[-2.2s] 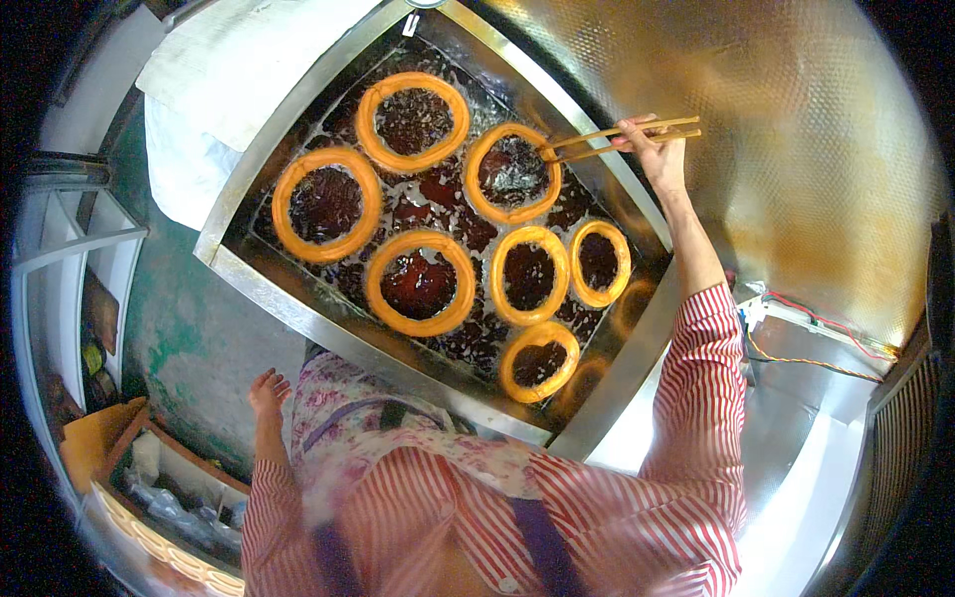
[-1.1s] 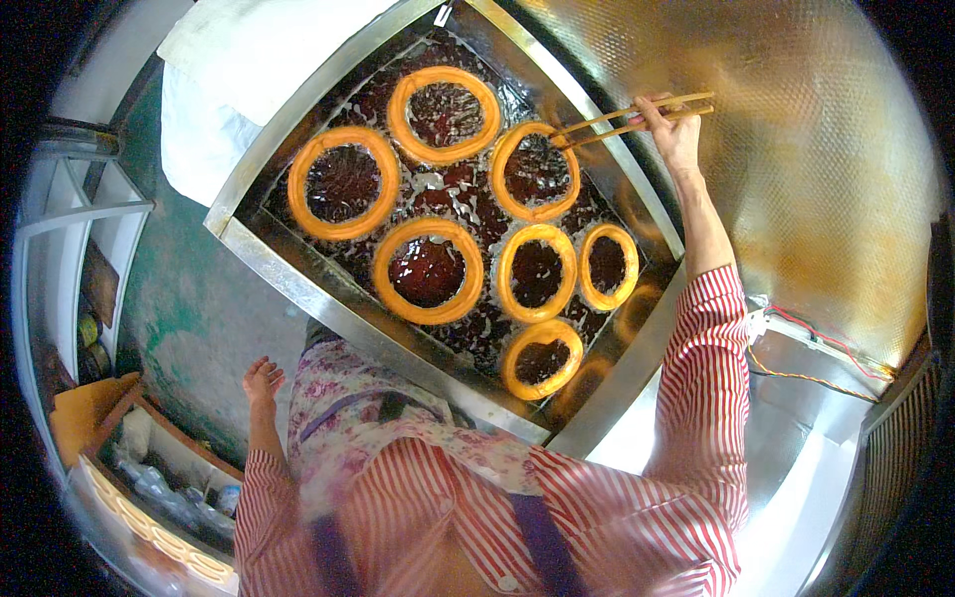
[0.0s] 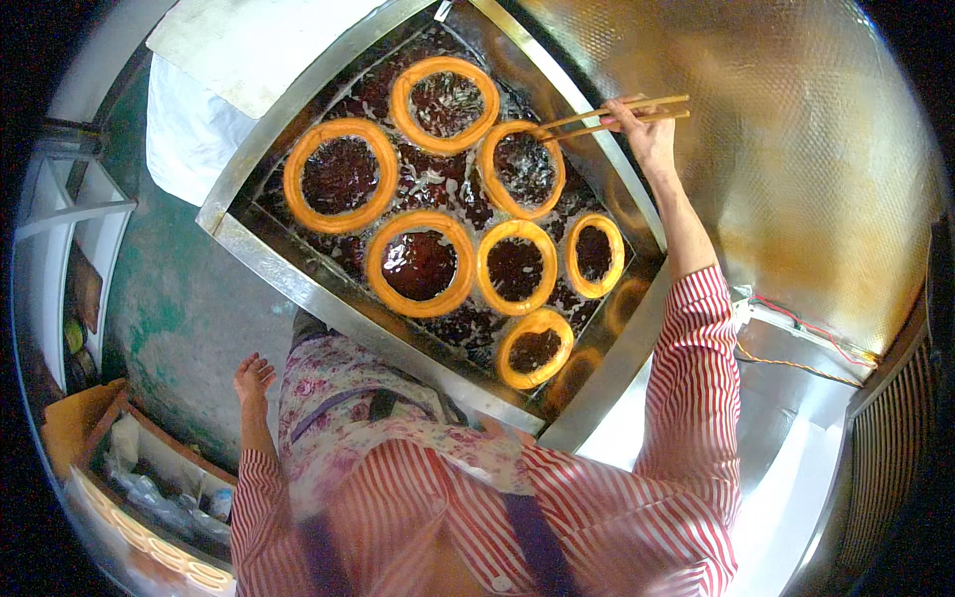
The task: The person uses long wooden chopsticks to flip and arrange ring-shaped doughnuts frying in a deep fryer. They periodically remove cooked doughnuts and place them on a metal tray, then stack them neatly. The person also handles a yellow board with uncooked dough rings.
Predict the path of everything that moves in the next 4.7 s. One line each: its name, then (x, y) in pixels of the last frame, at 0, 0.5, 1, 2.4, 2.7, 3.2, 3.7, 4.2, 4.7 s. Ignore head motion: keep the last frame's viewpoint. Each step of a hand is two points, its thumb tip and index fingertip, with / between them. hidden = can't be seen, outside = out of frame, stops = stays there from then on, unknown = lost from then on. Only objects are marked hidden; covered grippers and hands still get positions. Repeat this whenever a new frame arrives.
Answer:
long wooden chopsticks: (615, 118) (628, 119) (617, 111) (632, 130) (636, 128) (637, 140) (631, 149) (615, 136) (618, 138)
right hand: (614, 102)/(615, 103) (639, 100)/(639, 101) (619, 96)/(620, 97) (635, 112)/(636, 115) (641, 109)/(642, 112) (641, 121)/(640, 124) (635, 129)/(634, 132) (616, 119)/(614, 121) (621, 122)/(619, 122)

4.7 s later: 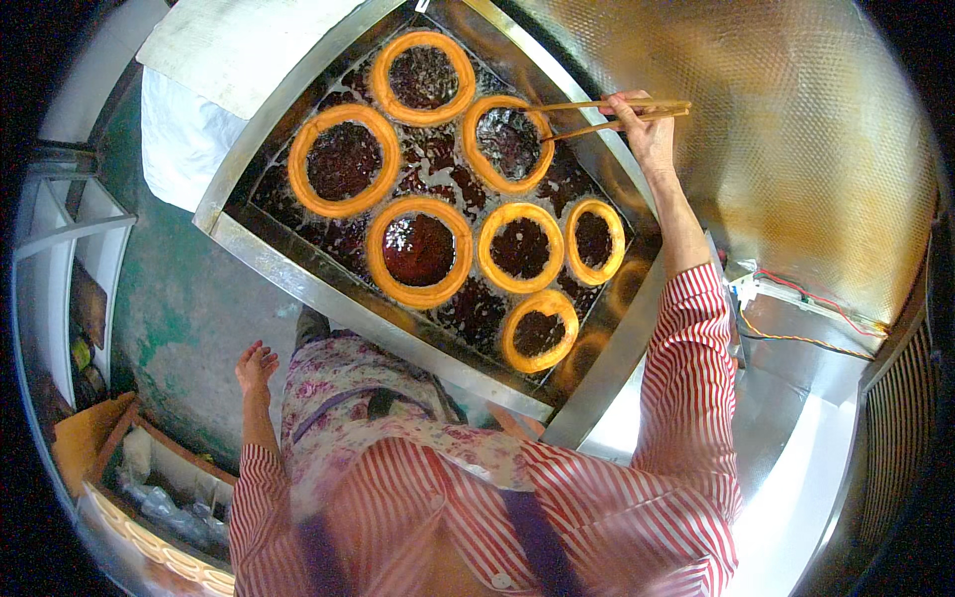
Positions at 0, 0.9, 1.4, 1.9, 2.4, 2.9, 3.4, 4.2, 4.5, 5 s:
long wooden chopsticks: (612, 115) (618, 112) (616, 121) (634, 316) (534, 320) (509, 351) (532, 422) (545, 333) (554, 349) (596, 428)
ring-shaped doughnut: (507, 143) (513, 149) (505, 148) (535, 181) stops
ring-shaped doughnut: (521, 246) (521, 246) (521, 246) (521, 246) (532, 252) (545, 254) (536, 269) (555, 272) (537, 281) (556, 299)
left hand: (259, 348)/(260, 341) (261, 342)/(261, 336) (261, 344)/(259, 336) (245, 314)/(247, 307) (240, 260)/(244, 251) (230, 263)/(234, 255) (242, 273)/(248, 269) (246, 290)/(251, 281) stops
right hand: (614, 98)/(612, 99) (622, 94)/(622, 96) (620, 103)/(620, 105) (661, 335)/(654, 332) (548, 351)/(542, 345) (514, 396)/(511, 385) (559, 443)/(553, 439) (561, 328)/(557, 325) (570, 341)/(564, 338) (613, 418)/(607, 416)

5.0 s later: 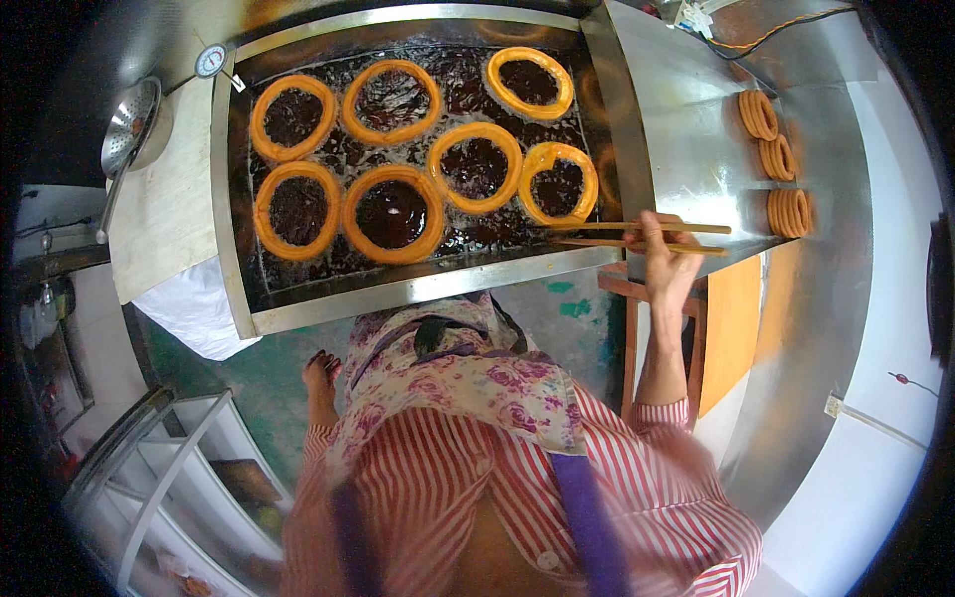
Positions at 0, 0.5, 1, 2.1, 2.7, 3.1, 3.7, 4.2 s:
long wooden chopsticks: (639, 236) (589, 221) (552, 167) (539, 176) (446, 161) (442, 140) (524, 214) (550, 225)
ring-shaped doughnut: (476, 167) (476, 167) (476, 167) (468, 192) (455, 208) stops
ring-shaped doughnut: (558, 184) (554, 168) (532, 199) stops
ring-shaped doughnut: (392, 213) (392, 213) (392, 213) (392, 213) (392, 213) (382, 172) (375, 167) (375, 167)
left hand: (321, 354)/(323, 348) (319, 346)/(323, 338) (317, 346)/(320, 340) (327, 371)/(327, 366) (336, 372)/(335, 365) (341, 383)/(341, 379) stops
right hand: (644, 214)/(642, 217) (576, 214)/(577, 210) (549, 157)/(549, 154) (525, 169)/(527, 169) (424, 167)/(424, 163) (458, 121)/(459, 118) (523, 204)/(522, 201) (538, 222)/(536, 216)

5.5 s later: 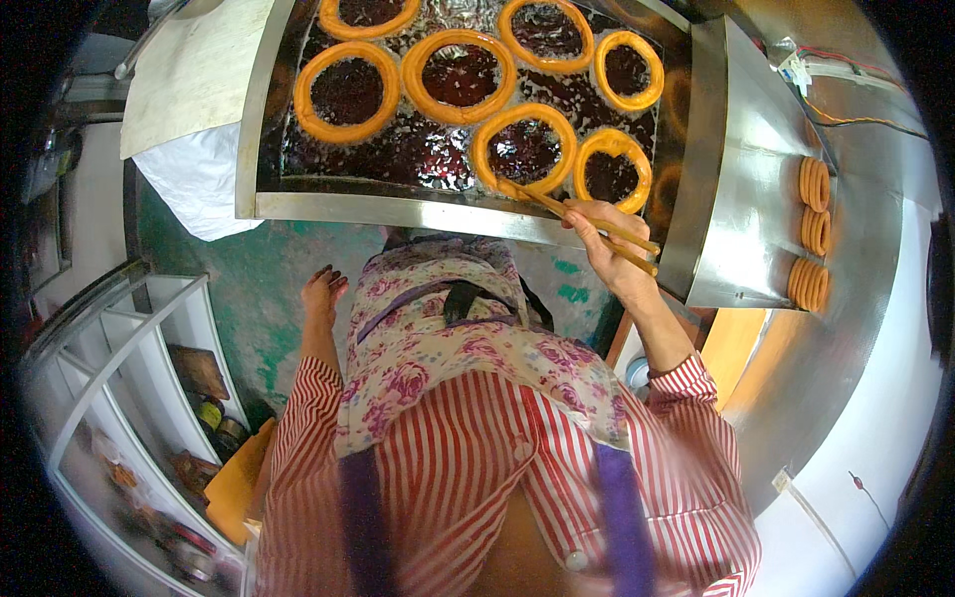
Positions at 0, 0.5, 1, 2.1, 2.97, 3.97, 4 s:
long wooden chopsticks: (579, 221) (569, 226) (560, 225) (559, 198) (590, 180) (569, 195) (564, 194)
ring-shaped doughnut: (524, 151) (512, 148) (509, 148) (500, 147) (524, 146) (495, 148) (494, 149)
right hand: (572, 217)/(573, 212) (557, 224)/(560, 223) (552, 223)/(556, 223) (545, 192)/(547, 192) (583, 165)/(584, 163) (555, 190)/(554, 189) (550, 190)/(549, 189)

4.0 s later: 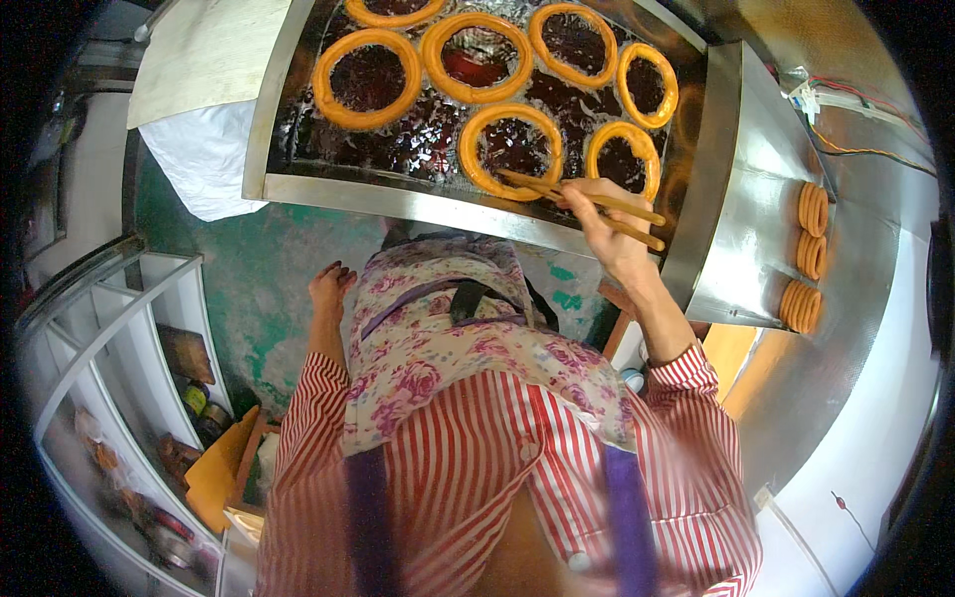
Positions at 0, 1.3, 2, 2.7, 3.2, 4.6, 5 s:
long wooden chopsticks: (583, 201) (589, 198) (721, 233) (627, 221) (624, 283) (662, 152) (672, 203)
ring-shaped doughnut: (510, 151) (481, 143) (543, 143) stops
ring-shaped doughnut: (622, 164) (622, 164) (670, 164) (625, 168) (628, 178) (639, 148) (639, 148)
left hand: (337, 267)/(339, 261) (338, 271)/(339, 264) (335, 258)/(337, 252) (321, 232)/(327, 226) (301, 216)/(311, 213) (300, 275)/(297, 270) (305, 246)/(308, 242)
right hand: (570, 197)/(568, 196) (567, 189)/(566, 186) (727, 221)/(723, 219) (650, 246)/(645, 245) (644, 327)/(639, 321) (676, 193)/(668, 185) (684, 227)/(680, 225)

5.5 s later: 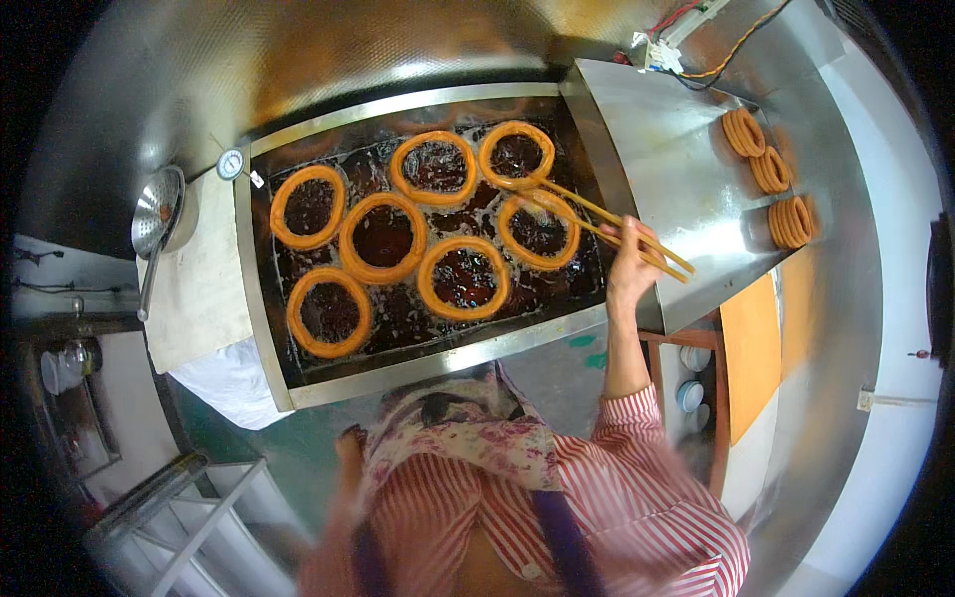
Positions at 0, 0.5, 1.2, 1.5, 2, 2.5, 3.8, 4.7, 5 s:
long wooden chopsticks: (606, 225) (548, 196) (552, 150) (548, 138) (546, 132) (550, 133) (578, 193) (567, 199) (562, 203)
ring-shaped doughnut: (539, 228) (539, 228) (539, 228) (539, 228) (539, 228) (539, 228) (553, 264) stops
left hand: (352, 427)/(356, 420) (381, 444)/(380, 437) (379, 442)/(379, 438) (381, 445)/(380, 440) (377, 446)/(377, 441) (372, 445)/(372, 439) (361, 435)/(363, 429) (367, 441)/(365, 436) (371, 443)/(368, 436)
right hand: (630, 221)/(626, 219) (540, 189)/(540, 188) (546, 137)/(548, 138) (543, 125)/(545, 127) (543, 116)/(548, 119) (546, 116)/(549, 120) (570, 185)/(577, 186) (555, 197)/(563, 194) (552, 199)/(559, 199)

